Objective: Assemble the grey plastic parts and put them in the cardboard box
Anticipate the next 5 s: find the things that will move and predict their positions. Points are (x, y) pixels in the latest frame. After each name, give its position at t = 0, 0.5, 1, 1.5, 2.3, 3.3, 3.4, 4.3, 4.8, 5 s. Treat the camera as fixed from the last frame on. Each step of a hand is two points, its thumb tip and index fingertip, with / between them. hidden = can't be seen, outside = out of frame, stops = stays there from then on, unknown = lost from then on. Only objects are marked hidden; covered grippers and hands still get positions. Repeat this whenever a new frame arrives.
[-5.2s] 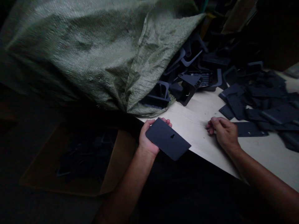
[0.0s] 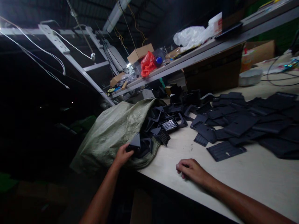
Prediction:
ribbed grey plastic base: (135, 144) (159, 151) (153, 151) (153, 167) (152, 215) (160, 200) (161, 195) (153, 183) (155, 186) (156, 190)
grey plastic cover plate: (206, 132) (206, 132) (206, 132) (206, 132) (211, 131) (182, 158) (178, 161) (161, 185) (162, 201) (163, 203)
left hand: (134, 151)/(133, 146) (159, 143)/(158, 139) (151, 144)/(153, 143) unknown
right hand: (176, 166)/(178, 173) (176, 164)/(178, 172) (177, 165)/(178, 170) (187, 157)/(185, 155) (198, 129)/(199, 128) (181, 170)/(181, 157) (175, 175)/(175, 159) (162, 204)/(160, 180) (155, 198)/(159, 194) (156, 202)/(160, 196)

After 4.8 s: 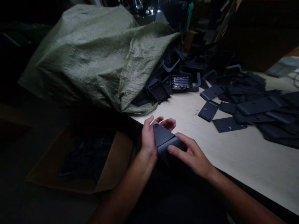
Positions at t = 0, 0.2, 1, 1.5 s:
grey plastic cover plate: (170, 148) (171, 150) (178, 151) (182, 144)
left hand: (157, 117)/(167, 121) (162, 119)/(164, 126) (177, 130)/(167, 141) (174, 130)/(163, 139)
right hand: (169, 146)/(167, 142) (169, 149)/(169, 145) (182, 139)/(180, 145) (181, 127)/(184, 138)

